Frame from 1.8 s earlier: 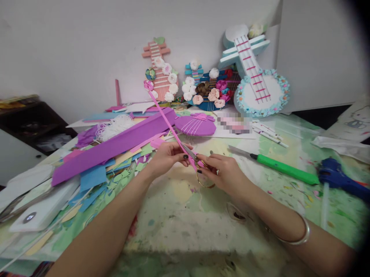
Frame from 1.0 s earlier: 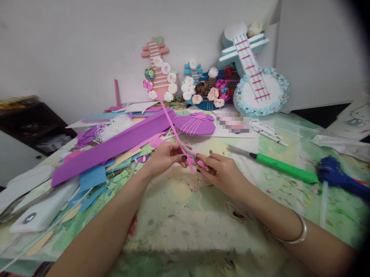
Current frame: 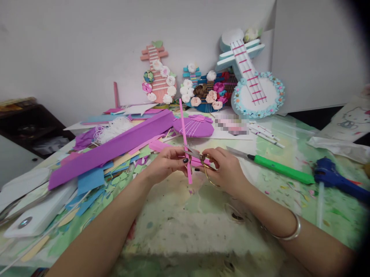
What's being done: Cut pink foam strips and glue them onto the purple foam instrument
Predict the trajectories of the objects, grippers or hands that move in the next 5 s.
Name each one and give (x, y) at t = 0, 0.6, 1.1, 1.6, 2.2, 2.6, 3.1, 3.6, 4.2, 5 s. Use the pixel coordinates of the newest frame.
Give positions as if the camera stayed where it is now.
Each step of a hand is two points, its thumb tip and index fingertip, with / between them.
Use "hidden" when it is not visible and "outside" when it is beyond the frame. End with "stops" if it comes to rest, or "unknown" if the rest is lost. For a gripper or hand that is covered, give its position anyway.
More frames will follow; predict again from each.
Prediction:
long thin pink foam strip: (186, 143) (188, 145) (189, 146) (188, 143) (185, 143) (186, 145) (199, 165) (191, 168) (190, 175) (192, 163)
gold-handled scissors: (203, 159) (203, 159) (205, 159) (207, 157) (206, 159) (211, 159) (229, 145) (233, 145) (228, 146) (233, 143)
left hand: (191, 162)/(198, 158) (193, 166)/(197, 164) (193, 166)/(196, 166) (192, 165)/(199, 156) (190, 162)/(198, 152) (190, 163)/(198, 153) (188, 184)/(206, 179) (178, 181)/(200, 179) (199, 171)/(201, 174) (194, 167)/(194, 168)
right hand: (199, 166)/(203, 158) (202, 164)/(201, 152) (206, 162)/(203, 153) (201, 163)/(209, 160) (203, 162)/(209, 158) (203, 160)/(212, 161) (217, 143)/(219, 148) (223, 141)/(228, 148) (217, 144)/(222, 152) (223, 143)/(222, 142)

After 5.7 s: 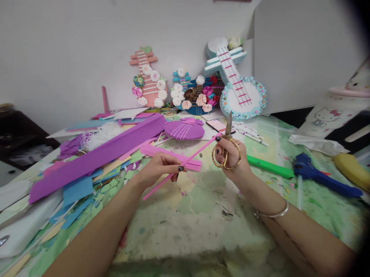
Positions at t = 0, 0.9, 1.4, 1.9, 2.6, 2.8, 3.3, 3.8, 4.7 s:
long thin pink foam strip: (184, 164) (183, 165) (162, 139) (155, 137) (152, 138) (147, 135) (144, 134) stops
gold-handled scissors: (227, 140) (224, 141) (216, 144) (207, 153) (201, 160) (201, 159) (193, 164) (194, 164) (196, 161)
left hand: (183, 169)/(185, 171) (184, 170)/(186, 170) (157, 142)/(159, 139) unknown
right hand: (217, 139)/(222, 146) (214, 140)/(216, 144) (208, 146)/(204, 142) (195, 158)/(196, 156) (189, 166)/(191, 163) (191, 162)/(194, 163) (191, 169)/(197, 167) (193, 167)/(198, 165) (196, 163)/(200, 161)

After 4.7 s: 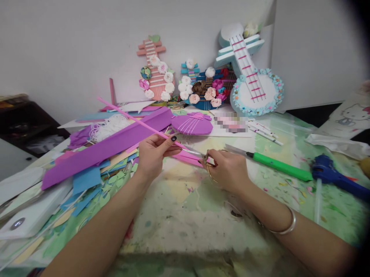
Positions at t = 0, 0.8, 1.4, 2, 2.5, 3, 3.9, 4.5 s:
long thin pink foam strip: (151, 129) (153, 131) (160, 131) (199, 130) (181, 131) (226, 158) (217, 213) (200, 215)
gold-handled scissors: (205, 158) (205, 158) (213, 152) (223, 153) stops
purple foam instrument: (192, 124) (192, 124) (192, 124) (192, 124) hidden hidden (204, 101) (191, 157)
wide pink foam strip: (180, 155) (180, 155) (180, 155) (173, 150) (158, 142) (151, 142) stops
left hand: (176, 137)/(174, 137) (178, 138)/(175, 140) (172, 136)/(172, 138) (190, 162)/(187, 156) (173, 146)/(174, 149) (266, 191)/(244, 191) outside/(233, 257) unknown
right hand: (205, 159)/(209, 158) (203, 161)/(210, 159) (218, 156)/(216, 150) (211, 134)/(212, 133) unknown

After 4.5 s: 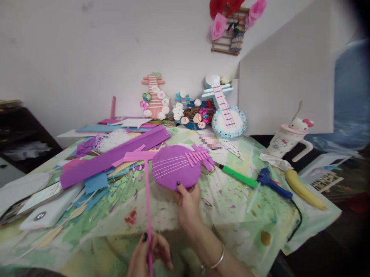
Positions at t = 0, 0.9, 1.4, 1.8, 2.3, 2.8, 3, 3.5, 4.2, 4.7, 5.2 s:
long thin pink foam strip: (185, 202) (169, 205) (174, 210) (171, 212) (169, 209) (169, 211) (169, 211) (170, 211) (171, 210) (171, 210) (169, 202)
gold-handled scissors: (206, 202) (205, 165) (203, 164) (204, 163) (214, 170) (199, 192) (196, 188) (194, 188) (192, 188) (193, 188) (190, 183)
purple foam instrument: (180, 166) (169, 181) (169, 181) (169, 181) (169, 181) (169, 181) (169, 181) (169, 181) (169, 181) (169, 181) (171, 173)
right hand: (177, 183)/(188, 176) (211, 166)/(211, 164) (204, 167)/(206, 165) (204, 166)/(208, 168) (208, 170)/(209, 172) (192, 194)/(205, 196) (189, 191)/(202, 192) (187, 191)/(198, 192) (186, 191)/(196, 192) (187, 191)/(200, 190) (185, 186)/(196, 188)

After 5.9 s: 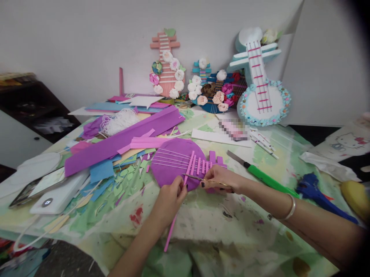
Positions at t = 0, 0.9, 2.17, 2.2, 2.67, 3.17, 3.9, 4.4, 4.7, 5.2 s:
long thin pink foam strip: (180, 200) (179, 201) (179, 201) (179, 201) (145, 204) (139, 184) (139, 177) stops
gold-handled scissors: (207, 182) (207, 183) (207, 183) (207, 183) (231, 196) (257, 188) (267, 195) stops
purple foam instrument: (184, 165) (184, 165) (184, 165) (184, 165) (184, 165) (184, 165) (188, 170) (192, 172) stops
left hand: (185, 187)/(184, 190) (184, 188)/(183, 191) (185, 189)/(184, 191) (185, 189)/(184, 191) (151, 178)/(148, 182) (151, 159)/(144, 161) (164, 178)/(154, 178) (199, 176)/(198, 159) (195, 174)/(196, 163) (192, 175)/(192, 167)
right hand: (199, 186)/(210, 191) (199, 187)/(213, 192) (198, 187)/(215, 188) (197, 187)/(214, 188) (222, 200)/(232, 197) (259, 191)/(258, 187) unknown

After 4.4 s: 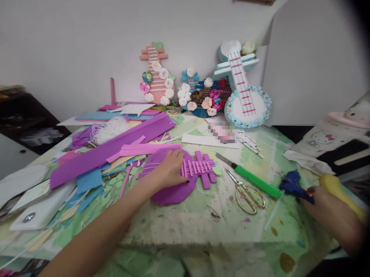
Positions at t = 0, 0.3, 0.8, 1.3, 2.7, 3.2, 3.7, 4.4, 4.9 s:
blue hot glue gun: (296, 189) (298, 189) (301, 189) hidden (211, 164) (212, 164) (221, 166) (202, 180) (199, 182)
short pink foam piece: (183, 168) (182, 169) (178, 170) (177, 171) (183, 170) (183, 170) (182, 169) (181, 164) (178, 161)
left hand: (187, 180)/(186, 163) (183, 178)/(184, 166) (181, 179)/(181, 171) (178, 182)/(182, 168) (172, 169)/(187, 166) (169, 166)/(188, 167) (168, 169)/(186, 164) (172, 168)/(182, 161) (177, 173)/(176, 157)

